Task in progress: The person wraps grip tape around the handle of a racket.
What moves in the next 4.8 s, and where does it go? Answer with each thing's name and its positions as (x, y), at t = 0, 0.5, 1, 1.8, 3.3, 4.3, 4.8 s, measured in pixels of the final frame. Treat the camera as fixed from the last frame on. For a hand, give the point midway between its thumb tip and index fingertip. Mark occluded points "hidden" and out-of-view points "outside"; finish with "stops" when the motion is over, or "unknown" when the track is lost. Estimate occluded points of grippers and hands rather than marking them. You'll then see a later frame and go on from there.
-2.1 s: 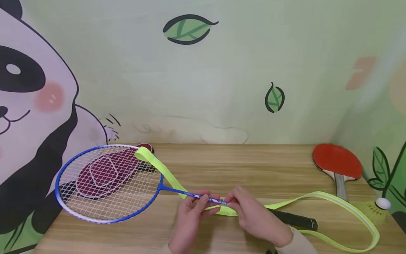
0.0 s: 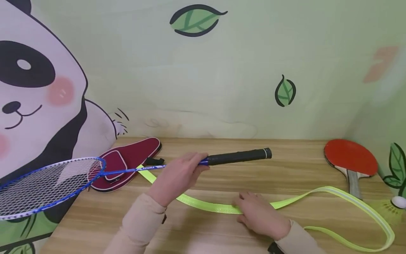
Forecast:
blue badminton racket: (130, 170) (138, 170) (134, 172) (130, 173) (149, 173) (157, 170) (153, 167)
neon yellow grip tape: (282, 203) (299, 226) (302, 224) (309, 220) (262, 207) (248, 204) (247, 205)
left hand: (205, 161) (212, 157) (209, 159) (209, 158) (227, 152) (235, 152) (234, 153)
right hand: (231, 207) (222, 212) unknown

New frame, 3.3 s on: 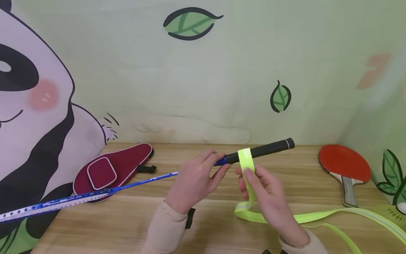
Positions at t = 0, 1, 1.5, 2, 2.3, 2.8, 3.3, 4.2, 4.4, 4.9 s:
blue badminton racket: (140, 183) (148, 180) (144, 178) (150, 175) (146, 176) (147, 182) (147, 179) (158, 187) (155, 180) (151, 180)
neon yellow grip tape: (260, 219) (245, 216) (245, 217) (253, 218) (253, 218) (252, 219) (254, 218) (258, 219) stops
left hand: (223, 160) (232, 160) (231, 161) (234, 165) (233, 164) (232, 171) (232, 166) (234, 168) (233, 167) (234, 162)
right hand: (235, 169) (230, 170) (231, 161) (236, 161) (232, 169) (233, 169) (234, 166) (239, 165) stops

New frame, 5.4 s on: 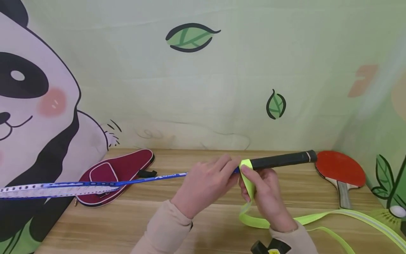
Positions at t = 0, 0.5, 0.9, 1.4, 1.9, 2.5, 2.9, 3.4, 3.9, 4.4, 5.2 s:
blue badminton racket: (149, 180) (148, 176) (145, 174) (143, 179) (144, 182) (147, 187) (151, 194) (148, 184) (153, 186) (153, 187) (180, 163)
neon yellow grip tape: (255, 222) (256, 224) (256, 226) (255, 231) (256, 225) (258, 220) (257, 214) (260, 216) (261, 215) (262, 213) (264, 219)
left hand: (232, 164) (232, 161) (229, 161) (227, 159) (226, 161) (229, 168) (232, 167) (230, 168) (231, 170) (233, 173) (242, 192)
right hand: (237, 169) (236, 168) (234, 169) (233, 172) (230, 172) (233, 161) (235, 166) (237, 171) (240, 170) (240, 164) (252, 162)

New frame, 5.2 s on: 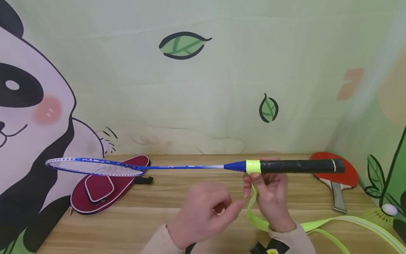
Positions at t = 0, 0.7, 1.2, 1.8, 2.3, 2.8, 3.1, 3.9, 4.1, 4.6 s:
blue badminton racket: (174, 167) (170, 165) (160, 172) (149, 176) (146, 176) (141, 175) (140, 177) (146, 177) (146, 177) (146, 171)
neon yellow grip tape: (257, 221) (258, 225) (259, 217) (259, 216) (255, 214) (254, 213) (253, 214) (251, 201) stops
left hand: (235, 195) (234, 158) (232, 159) (228, 159) stops
right hand: (245, 165) (239, 166) (234, 168) (231, 169) (233, 162) (234, 166) (232, 167) stops

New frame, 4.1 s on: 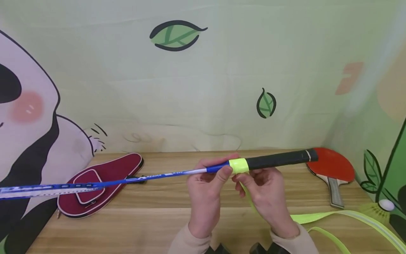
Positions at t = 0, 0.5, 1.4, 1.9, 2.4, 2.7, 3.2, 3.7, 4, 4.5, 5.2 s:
blue badminton racket: (138, 180) (138, 173) (145, 168) (132, 177) (132, 172) (131, 176) (138, 171) (135, 177) (137, 173) (135, 169) (139, 166)
neon yellow grip tape: (251, 200) (251, 203) (241, 169) (243, 193) (248, 198) (251, 204) (250, 195) (248, 192) (246, 192) stops

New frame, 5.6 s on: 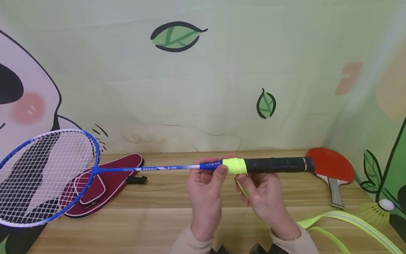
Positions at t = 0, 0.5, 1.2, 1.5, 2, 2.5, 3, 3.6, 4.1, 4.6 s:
blue badminton racket: (138, 169) (132, 174) (133, 173) (135, 176) (129, 174) (132, 173) (133, 169) (133, 168) (126, 164) (129, 167)
neon yellow grip tape: (243, 189) (236, 173) (237, 182) (235, 174) (233, 168) (234, 166) (234, 166) (235, 169) stops

